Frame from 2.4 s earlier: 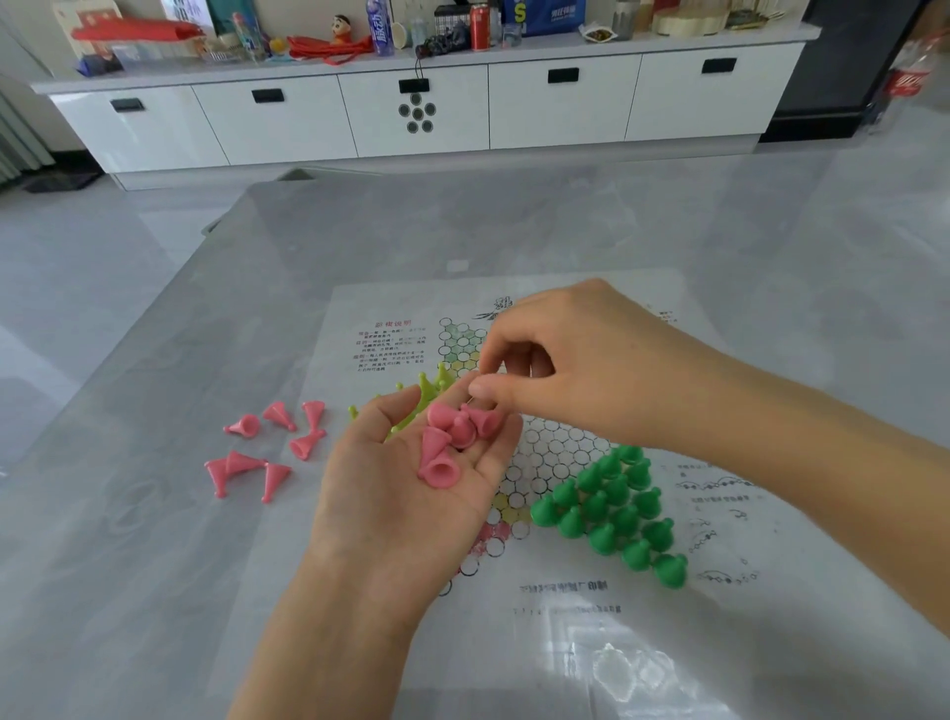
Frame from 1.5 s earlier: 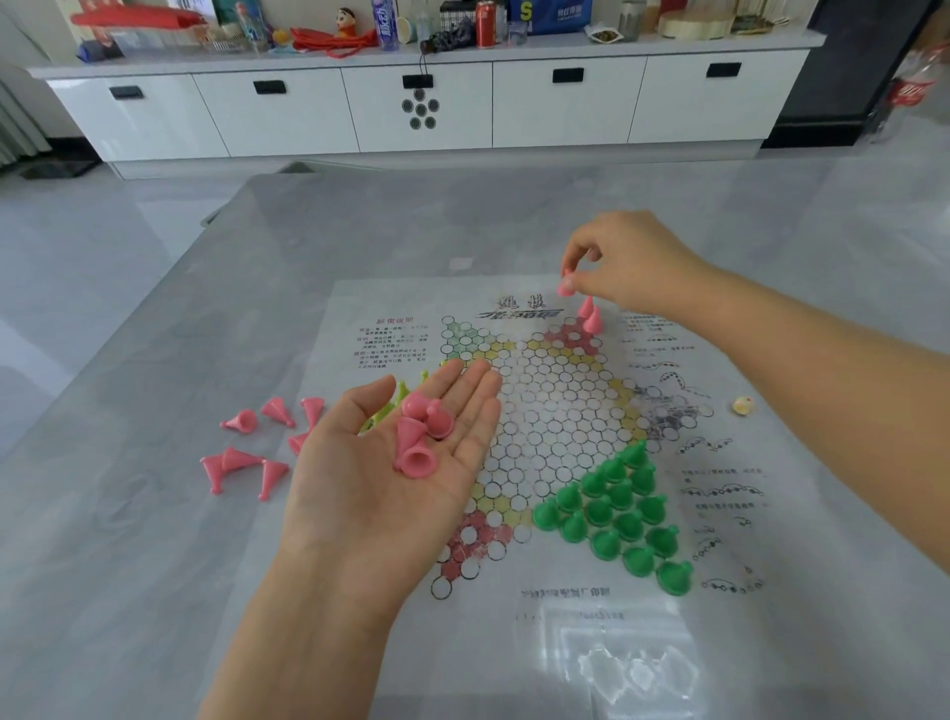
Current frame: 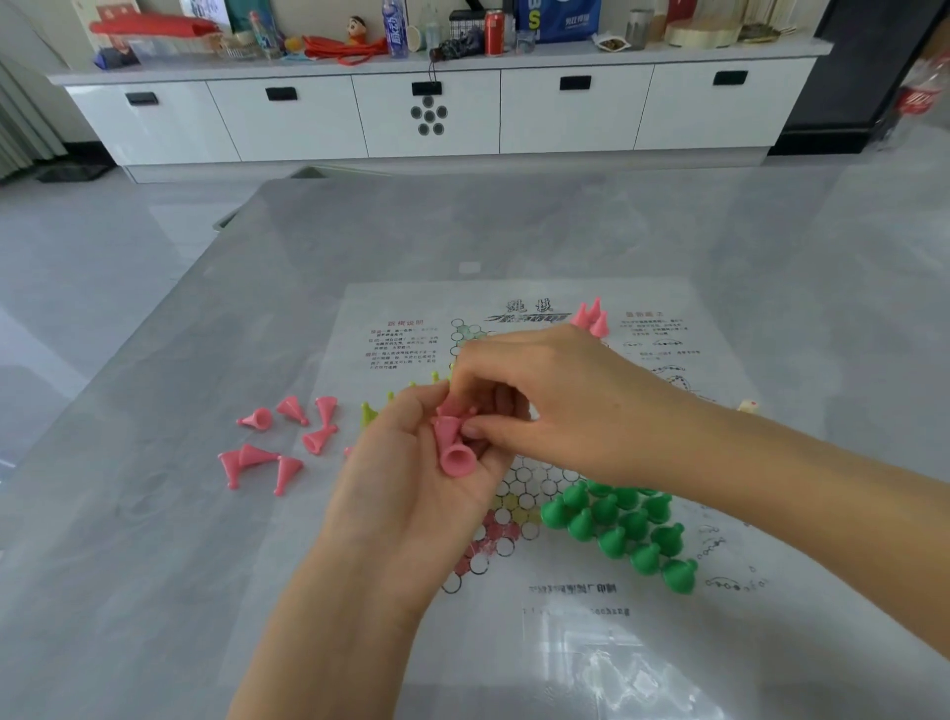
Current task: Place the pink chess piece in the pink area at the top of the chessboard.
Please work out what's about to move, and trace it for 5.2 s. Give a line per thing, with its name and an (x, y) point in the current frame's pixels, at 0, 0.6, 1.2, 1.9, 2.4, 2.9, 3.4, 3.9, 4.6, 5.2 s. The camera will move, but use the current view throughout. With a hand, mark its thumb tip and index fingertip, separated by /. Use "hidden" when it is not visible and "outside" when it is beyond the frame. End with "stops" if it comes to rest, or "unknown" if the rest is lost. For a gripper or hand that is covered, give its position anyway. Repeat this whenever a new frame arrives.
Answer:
pink cone chess piece: hidden (562, 283) (616, 353) (608, 342) stops
pink cone chess piece: hidden hidden hidden hidden (498, 446) (542, 362) (579, 290) (581, 334) stops
pink cone chess piece: (447, 430) hidden hidden hidden (482, 448) hidden hidden hidden hidden hidden
pink cone chess piece: (459, 459) (460, 472) hidden hidden (483, 482) (500, 505) hidden hidden hidden hidden
left hand: (462, 380)/(480, 367) (491, 404)/(509, 388) (503, 435)/(541, 434) (528, 440)/(536, 443) (484, 392)/(522, 413) (460, 364)/(548, 428) (491, 452)/(520, 414) (520, 442)/(539, 418) (525, 416)/(534, 399) (506, 433)/(522, 405)
right hand: (459, 422)/(451, 415) (556, 279)/(568, 275) (613, 353)/(614, 344) (604, 338)/(607, 334) (609, 336)/(606, 338) (499, 464)/(506, 459) (573, 287)/(575, 283) (571, 321)/(577, 319) (577, 319)/(579, 318) (605, 284)/(588, 300)

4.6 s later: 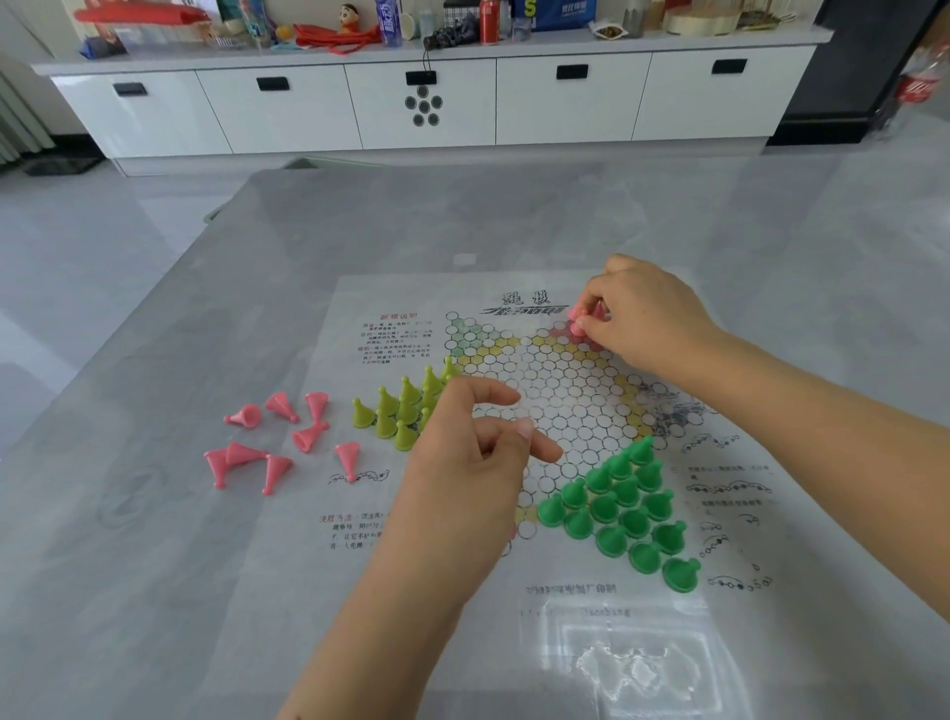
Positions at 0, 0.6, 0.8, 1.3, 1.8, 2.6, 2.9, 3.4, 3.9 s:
pink cone chess piece: hidden hidden (508, 406) (495, 418) (559, 294) (561, 322) stops
pink cone chess piece: hidden hidden hidden hidden hidden hidden (466, 440) (519, 459) (473, 441)
left hand: (518, 411)/(527, 395) (499, 429)/(515, 401) (491, 372)/(494, 387) (485, 367)/(510, 405) (479, 456)/(500, 397) (487, 434)/(509, 389) (499, 430)/(508, 387) (546, 451)/(505, 308) (505, 434)/(469, 359)
right hand: (572, 311)/(575, 310) (600, 275)/(584, 292) (528, 355)/(508, 358) (494, 405)/(490, 407) (564, 275)/(559, 296) (568, 303)/(560, 321) (573, 278)/(564, 298) (492, 451)/(483, 443) (470, 444)/(443, 434)

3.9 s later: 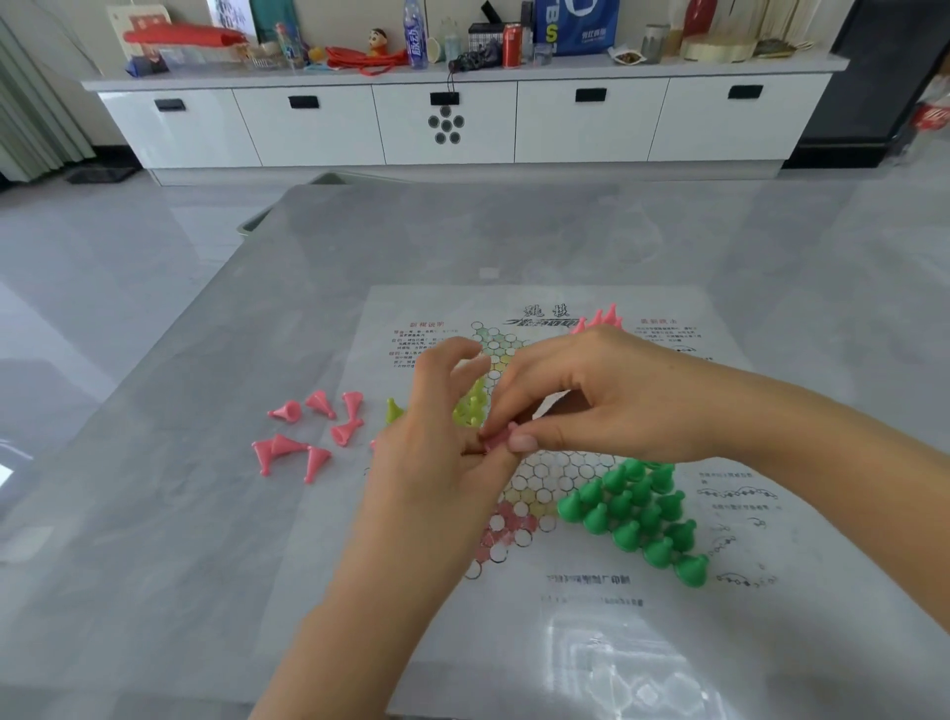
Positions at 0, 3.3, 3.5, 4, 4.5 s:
pink cone chess piece: (500, 438) (623, 361) stops
pink cone chess piece: (287, 445) (291, 351) (492, 255) (630, 313) (604, 354)
pink cone chess piece: (263, 454) (233, 440) (237, 445) hidden hidden
pink cone chess piece: (316, 460) (316, 460) (316, 460) (315, 434) (314, 403)
left hand: (531, 432)/(505, 361) (250, 425)/(248, 423) (247, 420)/(258, 423) (304, 413)/(292, 445) (323, 392)/(339, 423)
right hand: (501, 439)/(475, 429) (276, 357)/(288, 362) (478, 249)/(478, 249) (626, 310)/(625, 305) (593, 350)/(600, 341)

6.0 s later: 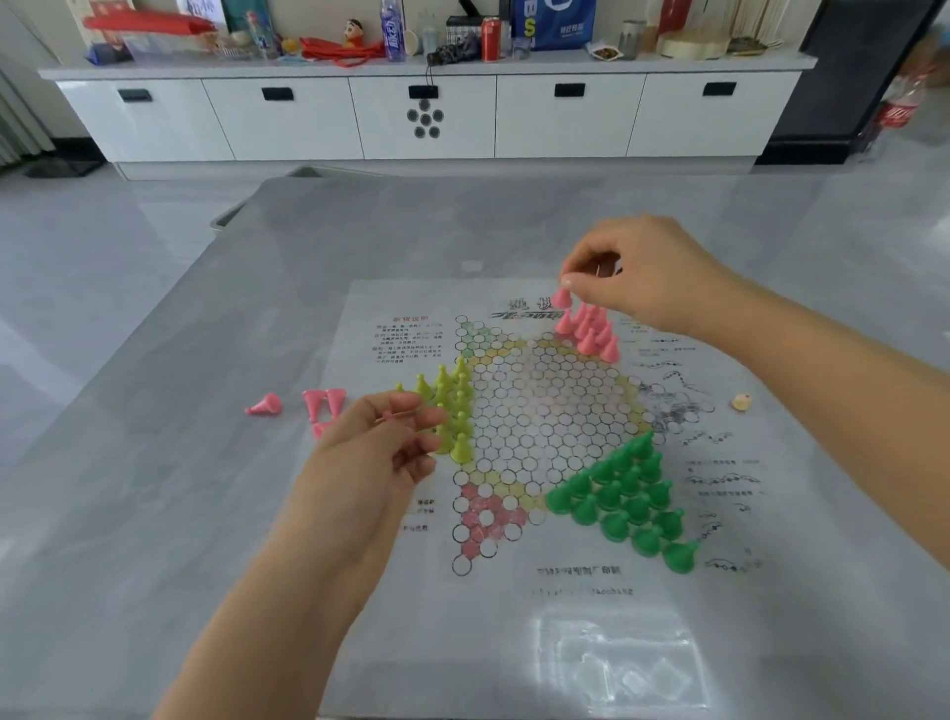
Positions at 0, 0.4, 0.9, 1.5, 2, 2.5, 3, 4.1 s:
pink cone chess piece: (563, 297) (564, 334) stops
pink cone chess piece: (410, 439) (399, 416) (394, 417) (303, 423) (199, 442) (193, 447) (291, 450) (379, 425)
pink cone chess piece: (319, 429) (319, 429) (319, 429) (319, 429) (319, 429) (319, 446) (273, 365) (546, 308)
pink cone chess piece: (366, 450) (366, 450) (366, 450) (366, 450) (366, 450) (345, 458) (324, 465) (377, 446)
left hand: (413, 428)/(427, 401) (411, 414)/(426, 390) (409, 411)/(424, 394) (312, 398)/(327, 386) (219, 406)/(223, 395) (207, 410)/(221, 394) (298, 403)/(313, 396) (375, 417)/(394, 388)
right hand: (564, 282)/(561, 293) (568, 320)/(562, 328) (569, 327)/(567, 336) (540, 290)/(537, 294) (341, 445)/(296, 419) (307, 435)/(303, 430) (262, 385)/(240, 372) (545, 305)/(542, 302)

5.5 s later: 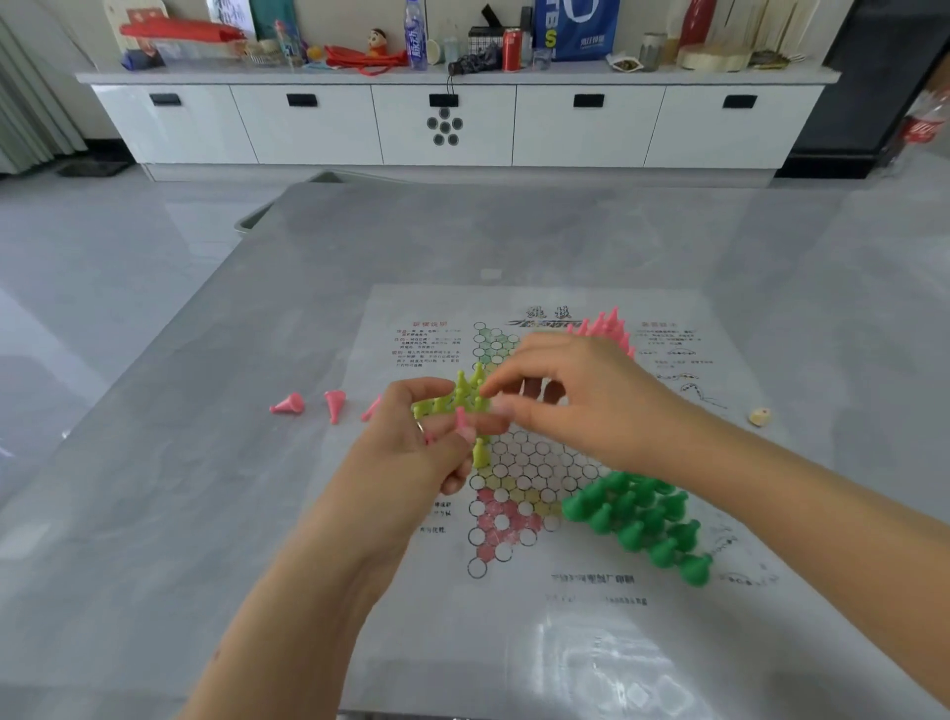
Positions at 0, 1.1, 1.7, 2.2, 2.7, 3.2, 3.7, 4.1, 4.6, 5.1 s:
pink cone chess piece: (463, 429) (635, 380) (629, 379) stops
pink cone chess piece: hidden (475, 438) (472, 435) (334, 400) (210, 453) (204, 452) (200, 455) (201, 461) (211, 471) hidden
pink cone chess piece: (288, 404) (288, 404) (288, 404) (288, 404) (288, 404) (292, 437) (286, 491) hidden hidden hidden
left hand: (476, 424)/(466, 382) (488, 439)/(497, 366) (485, 428)/(484, 354) (325, 378)/(312, 347) (196, 421)/(211, 393) (177, 417)/(195, 389) (174, 421)/(189, 393) (179, 427)/(197, 400) (193, 438)/(209, 411) (292, 418)/(323, 391)
right hand: (482, 404)/(469, 396) (634, 372)/(633, 370) (626, 372)/(629, 369) (611, 334)/(605, 362) (357, 393)/(347, 382) (283, 429)/(258, 416) (232, 496)/(269, 445) (306, 499)/(302, 479) (268, 421)/(286, 428) (239, 426)/(244, 421)

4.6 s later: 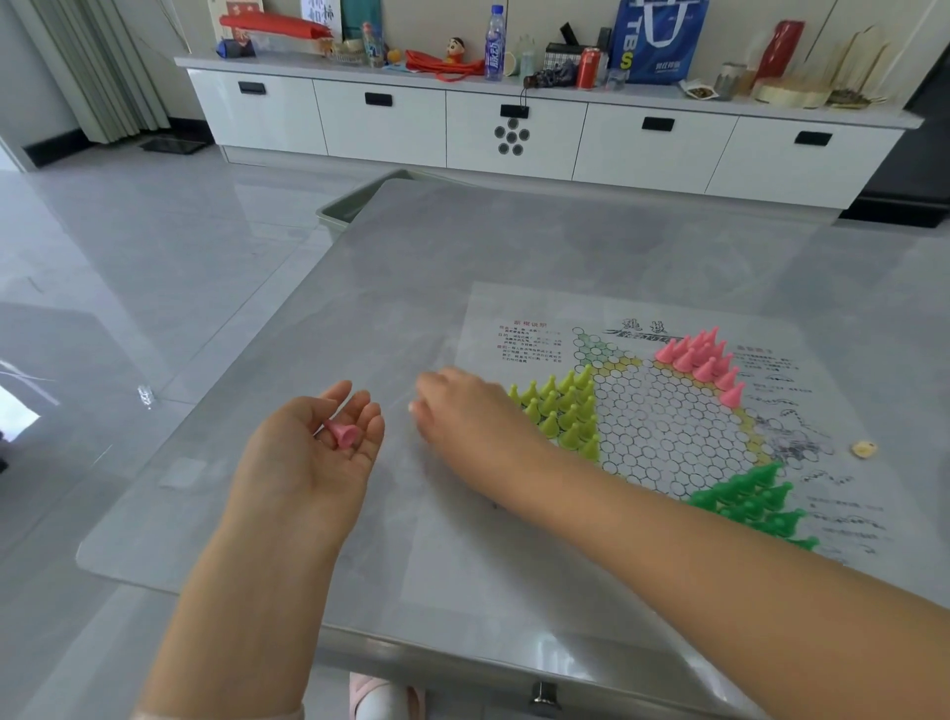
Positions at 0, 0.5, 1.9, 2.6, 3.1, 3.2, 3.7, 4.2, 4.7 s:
left hand: (346, 400)/(366, 378) (458, 392)/(490, 370) (649, 400)/(651, 410) (602, 404)/(622, 398) (602, 401)/(622, 396) (600, 400)/(621, 396) (597, 400)/(622, 394) (605, 391)/(635, 369) (614, 398)/(650, 372)
right hand: (407, 394)/(419, 403) (421, 392)/(423, 389) (646, 398)/(636, 392) (708, 372)/(707, 373) (703, 377)/(703, 375) (701, 378)/(702, 375) (738, 331)/(729, 341) (621, 410)/(593, 401) (608, 430)/(596, 403)

